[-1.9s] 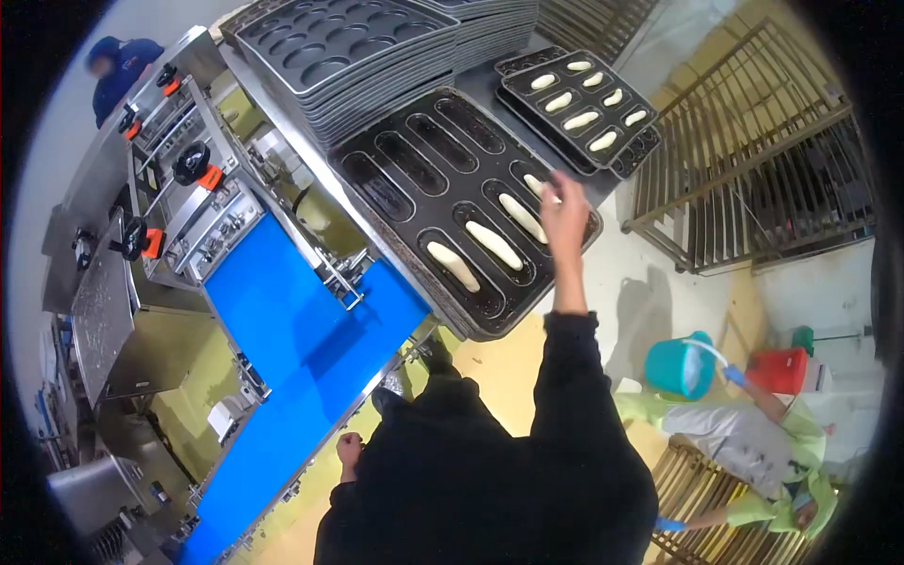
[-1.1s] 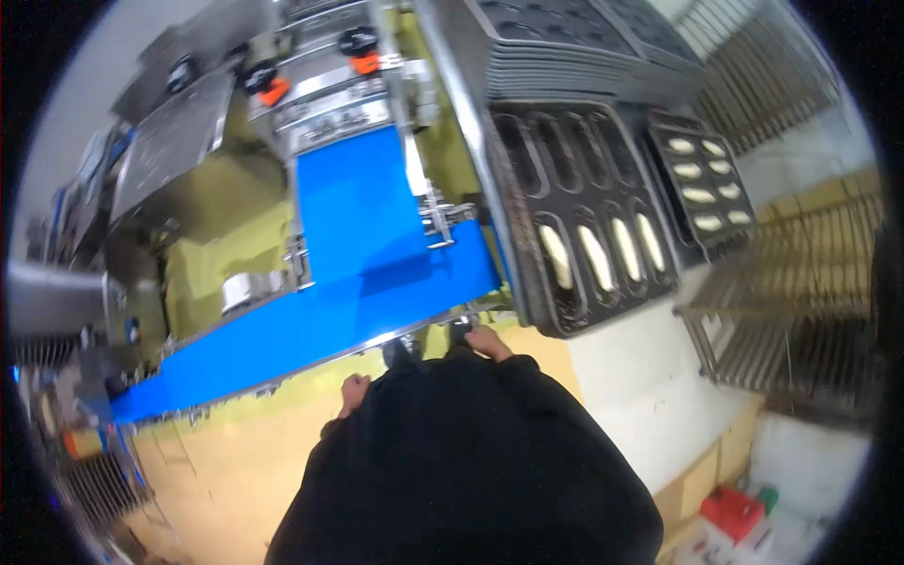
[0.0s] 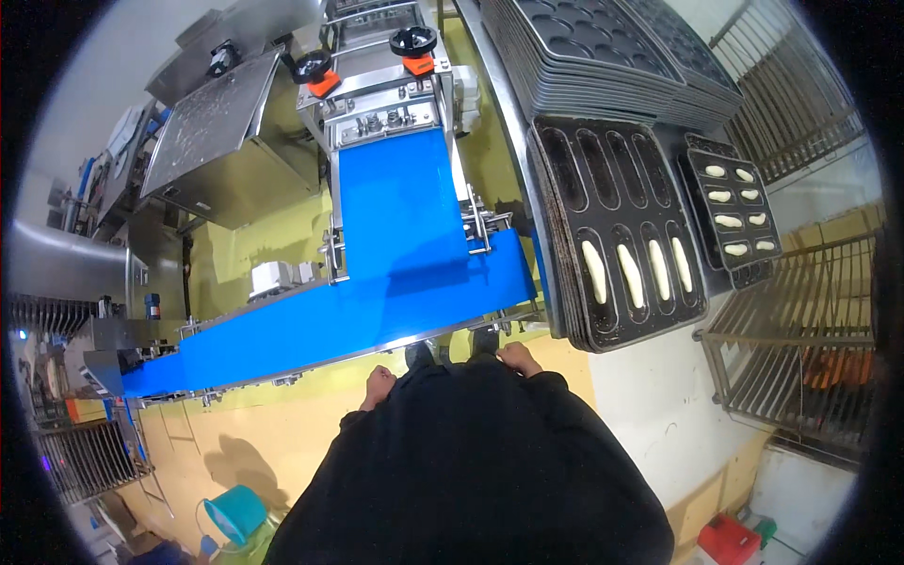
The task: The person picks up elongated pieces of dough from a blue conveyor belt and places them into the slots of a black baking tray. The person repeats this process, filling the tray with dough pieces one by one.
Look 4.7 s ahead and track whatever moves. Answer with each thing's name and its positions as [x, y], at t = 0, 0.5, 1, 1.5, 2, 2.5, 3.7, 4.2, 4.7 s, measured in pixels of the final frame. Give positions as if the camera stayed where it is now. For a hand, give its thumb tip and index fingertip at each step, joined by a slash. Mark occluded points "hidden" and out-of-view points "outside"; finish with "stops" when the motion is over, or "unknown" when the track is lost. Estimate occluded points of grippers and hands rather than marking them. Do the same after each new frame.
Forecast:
elongated dough piece: hidden hidden [388, 154] [388, 154] [377, 179] [619, 219] [568, 165] stops
left hand: [393, 375]/[388, 375] [392, 373]/[389, 374] [393, 369]/[388, 369] [387, 376]/[383, 376] [359, 438]/[354, 440] [365, 388]/[359, 389] [400, 364]/[399, 367] [396, 377]/[392, 380] [393, 382]/[392, 382]
right hand: [495, 351]/[503, 357] [497, 347]/[504, 354] [499, 348]/[505, 355] [476, 334]/[482, 337] [379, 204]/[378, 191] [630, 218]/[617, 209] [464, 326]/[464, 320] [502, 337]/[508, 345] [467, 318]/[472, 320]

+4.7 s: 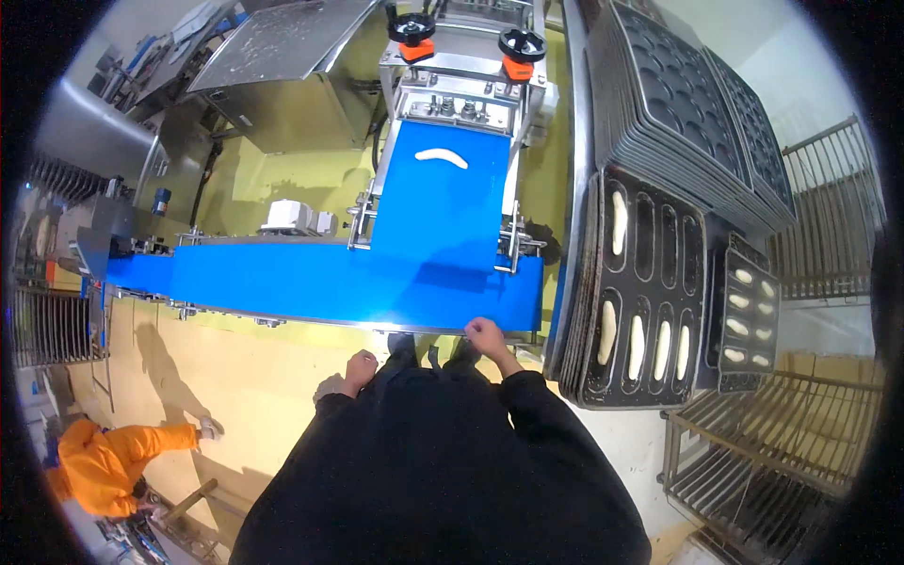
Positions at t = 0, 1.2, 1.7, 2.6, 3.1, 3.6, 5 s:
elongated dough piece: [442, 154] [718, 246] [644, 240] stops
left hand: [375, 361]/[374, 361] [376, 347]/[373, 347] [368, 366]/[365, 366] [375, 362]/[371, 362] [376, 363]/[373, 363] [351, 388]/[348, 386] [363, 361]/[361, 362]
right hand: [468, 326]/[471, 330] [711, 245]/[706, 234] [660, 248]/[673, 241] [496, 377]/[499, 387] [490, 368]/[494, 372] [442, 309]/[447, 284] [472, 366]/[478, 370]

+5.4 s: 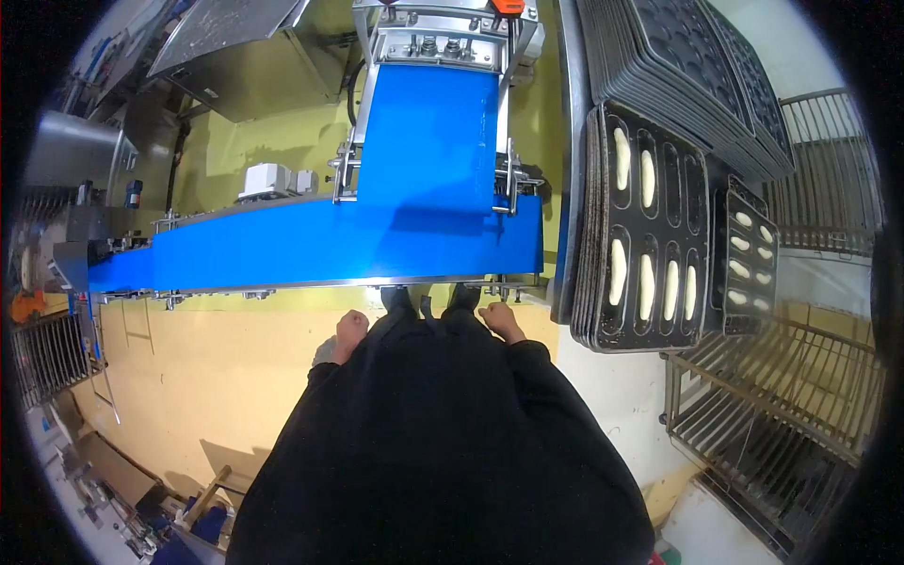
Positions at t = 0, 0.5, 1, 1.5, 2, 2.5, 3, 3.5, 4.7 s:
elongated dough piece: hidden hidden [405, 93] [405, 93] [405, 93] [582, 122] [713, 182] [677, 186] [677, 186]
elongated dough piece: hidden hidden hidden hidden hidden hidden hidden [482, 64] [421, 113]
left hand: [363, 317]/[362, 319] [368, 312]/[366, 313] [369, 314]/[367, 315] [366, 319]/[364, 320] [343, 350]/[343, 356] [339, 346]/[337, 349] [369, 319]/[369, 320] [363, 323]/[362, 329] [346, 346]/[345, 349]
right hand: [479, 310]/[489, 318] [484, 309]/[492, 318] [486, 309]/[492, 320] [478, 306]/[485, 316] [419, 155]/[429, 126] [558, 135]/[543, 124] [705, 187]/[712, 187] [653, 200]/[657, 194] [428, 154]/[431, 135]

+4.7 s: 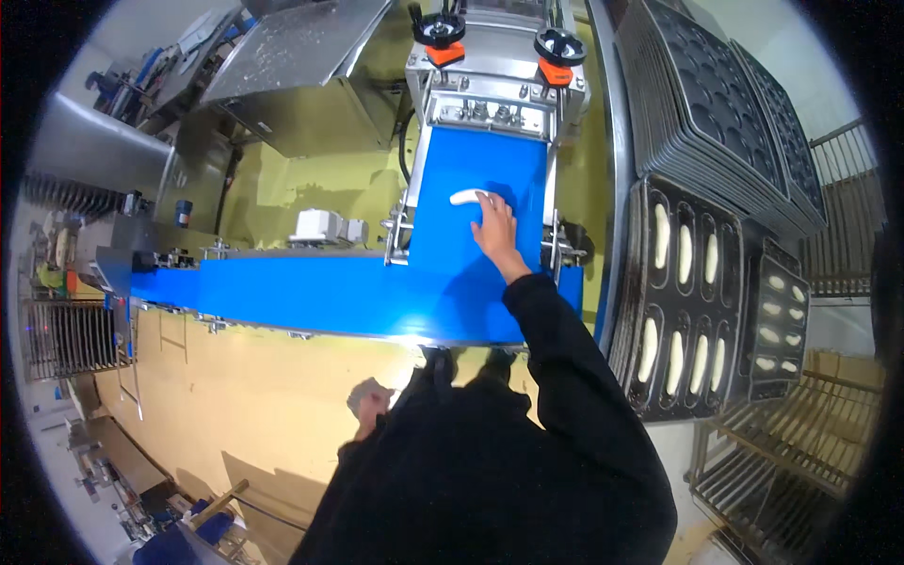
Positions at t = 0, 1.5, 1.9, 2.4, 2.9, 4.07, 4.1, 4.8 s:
black baking tray with oblong slots: [686, 305] [682, 315] [686, 331] [715, 364] [785, 336] [785, 327] stops
elongated dough piece: [662, 234] [658, 239] [656, 268] [695, 316] [781, 290] [780, 280] stops
elongated dough piece: [685, 253] [680, 255] [679, 282] [714, 323] [789, 299] [788, 290] stops
elongated dough piece: [712, 258] [712, 260] [710, 280] [742, 314] [803, 298] [798, 292] stops
elongated dough piece: [473, 195] [749, 278] [741, 291] [770, 321] [814, 305] [803, 295] stops
elongated dough piece: hidden hidden hidden hidden hidden [584, 267] [584, 267] [462, 223]
left hand: [386, 395]/[384, 397] [639, 197]/[629, 182] [659, 213]/[650, 203] [703, 246]/[692, 242] [786, 243]/[779, 239] [661, 425]/[659, 383] [625, 462]/[622, 408] [392, 471]/[393, 471]
right hand: [478, 224]/[481, 206] [666, 418]/[654, 428] [672, 441]/[664, 445] [705, 469]/[696, 469] [771, 415]/[764, 417] [629, 451]/[625, 416] [578, 440]/[570, 401] [462, 229]/[458, 210]

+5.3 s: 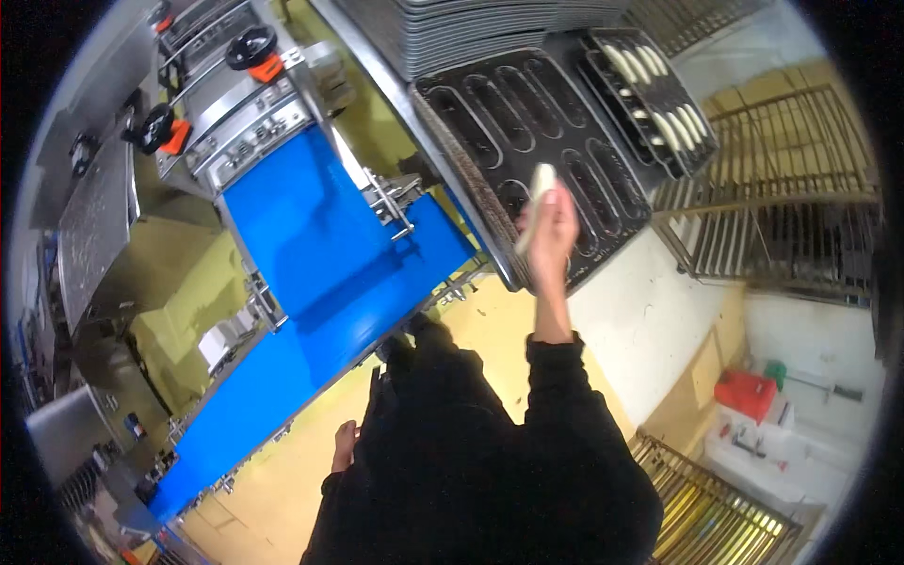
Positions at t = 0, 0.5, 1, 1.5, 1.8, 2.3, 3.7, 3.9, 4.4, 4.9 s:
elongated dough piece: [535, 205] [538, 228] stops
elongated dough piece: hidden hidden hidden hidden hidden hidden [266, 196] [266, 196] [281, 224] [426, 209]
left hand: [353, 421]/[357, 422] [350, 408]/[353, 408] [355, 396]/[355, 394] [355, 387]/[353, 384] [361, 390]/[357, 391] [369, 392]/[362, 396] [373, 388]/[366, 394] [377, 399]/[374, 402] [408, 437]/[408, 442] [371, 403]/[366, 406]
right hand: [544, 197]/[538, 185] [600, 259]/[605, 249] [556, 235]/[574, 219] [517, 236]/[539, 219] [429, 309]/[431, 307] [473, 324]/[481, 325] [463, 326]/[468, 325] [440, 322]/[444, 321] [288, 238]/[282, 223] [441, 200]/[422, 200]

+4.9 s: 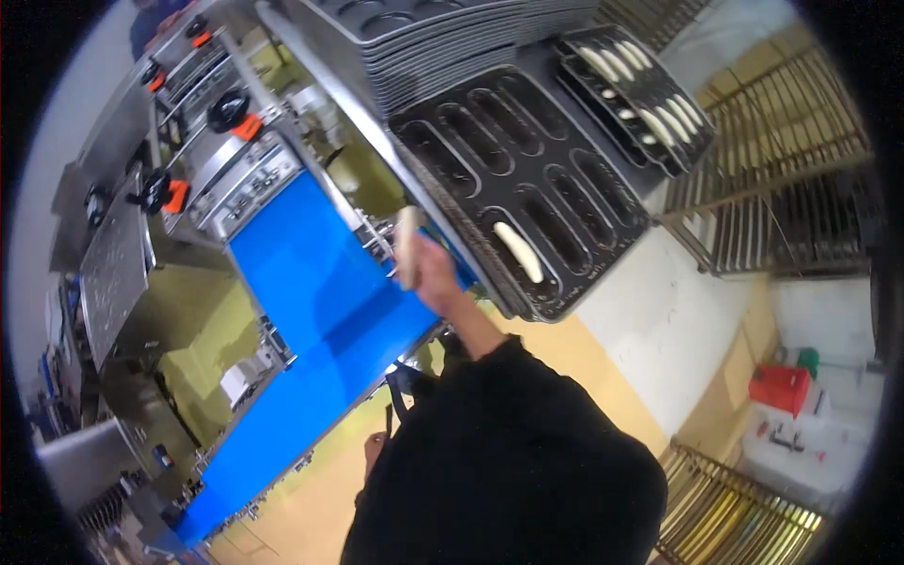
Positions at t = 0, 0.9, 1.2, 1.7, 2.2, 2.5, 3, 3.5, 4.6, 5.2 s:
elongated dough piece: [407, 247] [554, 223] stops
elongated dough piece: hidden hidden hidden hidden hidden hidden [234, 285] [234, 285] [615, 193] [589, 205]
left hand: [387, 433]/[383, 436] [384, 414]/[379, 414] [383, 412]/[377, 416] [382, 415]/[378, 419] [385, 413]/[379, 414] [388, 418]/[384, 421] [388, 421]/[387, 424] [394, 432]/[394, 434] [380, 406]/[378, 407] [380, 414]/[379, 415]
right hand: [418, 237]/[403, 238] [429, 304]/[434, 299] [432, 364]/[439, 360] [464, 355]/[473, 354] [462, 352]/[470, 350] [460, 352]/[468, 350] [458, 349]/[469, 349] [424, 347]/[426, 346] [604, 190]/[604, 184] [534, 243]/[535, 236]

